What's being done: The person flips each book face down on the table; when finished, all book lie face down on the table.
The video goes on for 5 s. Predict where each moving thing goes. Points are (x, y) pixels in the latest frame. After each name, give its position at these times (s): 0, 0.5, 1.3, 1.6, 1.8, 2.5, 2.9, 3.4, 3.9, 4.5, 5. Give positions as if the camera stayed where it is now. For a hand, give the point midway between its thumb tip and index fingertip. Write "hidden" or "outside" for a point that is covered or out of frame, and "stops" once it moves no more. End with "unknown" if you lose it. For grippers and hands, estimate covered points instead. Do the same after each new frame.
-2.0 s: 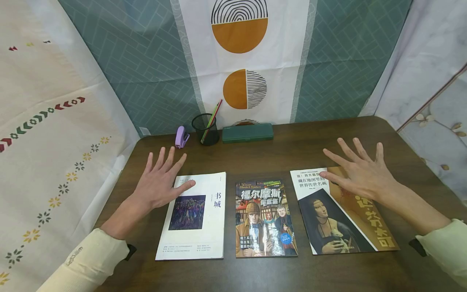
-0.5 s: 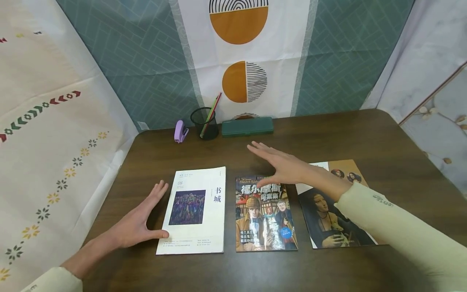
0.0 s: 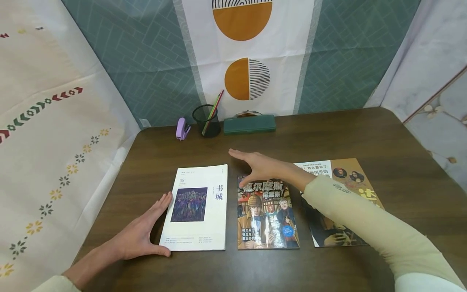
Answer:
white magazine with purple cover picture: (196, 206) (196, 206) (197, 205) (194, 200) (190, 193) (184, 169) (182, 154) (184, 148) (194, 161) (205, 181) (202, 188)
left hand: (169, 224) (171, 229) (173, 231) (168, 224) (162, 212) (144, 174) (135, 155) (130, 151) (147, 178) (170, 218) (173, 230)
right hand: (232, 169) (222, 171) (220, 173) (220, 174) (221, 174) (221, 163) (228, 156) (232, 144) (233, 130) (219, 135) (211, 141)

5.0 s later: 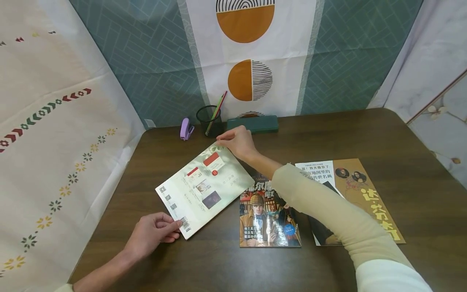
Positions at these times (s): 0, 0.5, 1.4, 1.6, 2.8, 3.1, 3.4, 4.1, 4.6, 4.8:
white magazine with purple cover picture: (206, 187) (206, 190) (206, 193) (206, 193) (206, 193) (206, 194) (203, 194) (202, 197) stops
left hand: (177, 227) (177, 229) (164, 190) (169, 193) (174, 200) (175, 202) (173, 205) (171, 216) (172, 225) (173, 227)
right hand: (214, 140) (216, 145) (235, 171) (237, 176) (239, 179) (238, 176) (234, 173) (228, 168) stops

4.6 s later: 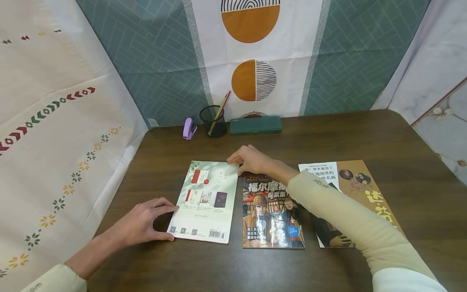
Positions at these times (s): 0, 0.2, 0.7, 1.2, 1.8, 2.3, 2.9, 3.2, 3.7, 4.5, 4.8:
dark Sherlock Holmes book: (271, 209) (271, 209) (271, 209) (271, 209) (271, 209) (271, 209) (271, 209) (271, 209) (272, 209) (273, 194) (273, 187)
left hand: (175, 224) (175, 227) (175, 233) (180, 194) (229, 185) (252, 214) (253, 227) (254, 228) (252, 233) (249, 203) (245, 191)
right hand: (229, 167) (229, 168) (228, 169) (239, 159) (273, 173) (285, 179) (286, 182) (286, 182) (286, 183) (287, 180) (291, 178)

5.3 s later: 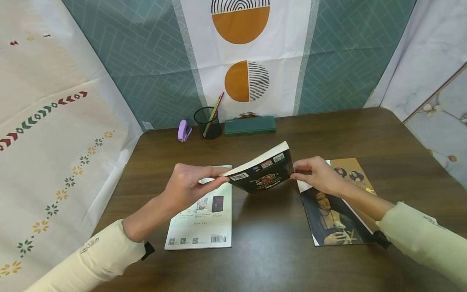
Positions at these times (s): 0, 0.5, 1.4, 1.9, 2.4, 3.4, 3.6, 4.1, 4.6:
dark Sherlock Holmes book: (261, 172) (259, 160) (255, 166) (260, 175) (260, 182) (261, 188) stops
left hand: (226, 178) (215, 167) (220, 196) (236, 213) (243, 219) (247, 227) (245, 231) (216, 207) (225, 187)
right hand: (290, 178) (295, 161) (286, 134) (273, 135) (266, 144) (263, 153) (264, 155) (279, 171) (287, 177)

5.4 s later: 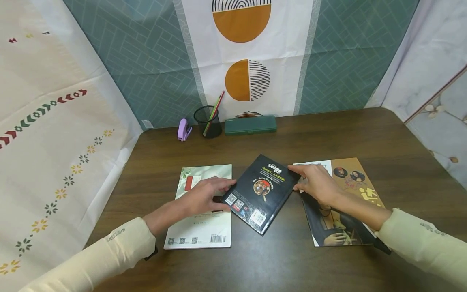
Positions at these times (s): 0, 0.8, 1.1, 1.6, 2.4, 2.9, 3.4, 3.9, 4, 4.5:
dark Sherlock Holmes book: (262, 191) (261, 198) (263, 199) (263, 202) (267, 207) stops
left hand: (231, 196) (234, 210) (236, 215) (239, 222) (242, 229) (242, 230) (242, 230) (242, 224) (242, 217) (263, 187)
right hand: (290, 176) (285, 174) (283, 172) (280, 173) stops

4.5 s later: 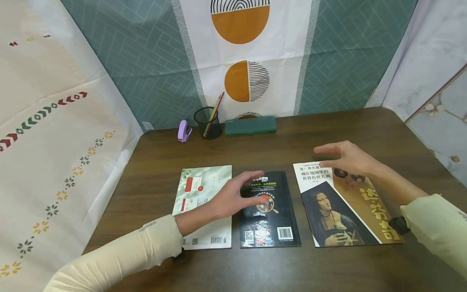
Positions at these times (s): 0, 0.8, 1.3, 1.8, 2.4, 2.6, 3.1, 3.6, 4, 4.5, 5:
ochre Da Vinci art book: (344, 200) (344, 200) (344, 200) (344, 200) (344, 198) (346, 195) (350, 190) (358, 173) (352, 152) (345, 145) (338, 141)
left hand: (263, 188) (319, 216) (323, 229) (323, 228) (326, 227) (329, 216) (321, 200) (317, 179) (309, 156) (302, 144) (293, 138)
right hand: (315, 158) (347, 161) (349, 163) (349, 163) (351, 164) (353, 165) (357, 165) (358, 165) (366, 157) (371, 157) (373, 152)

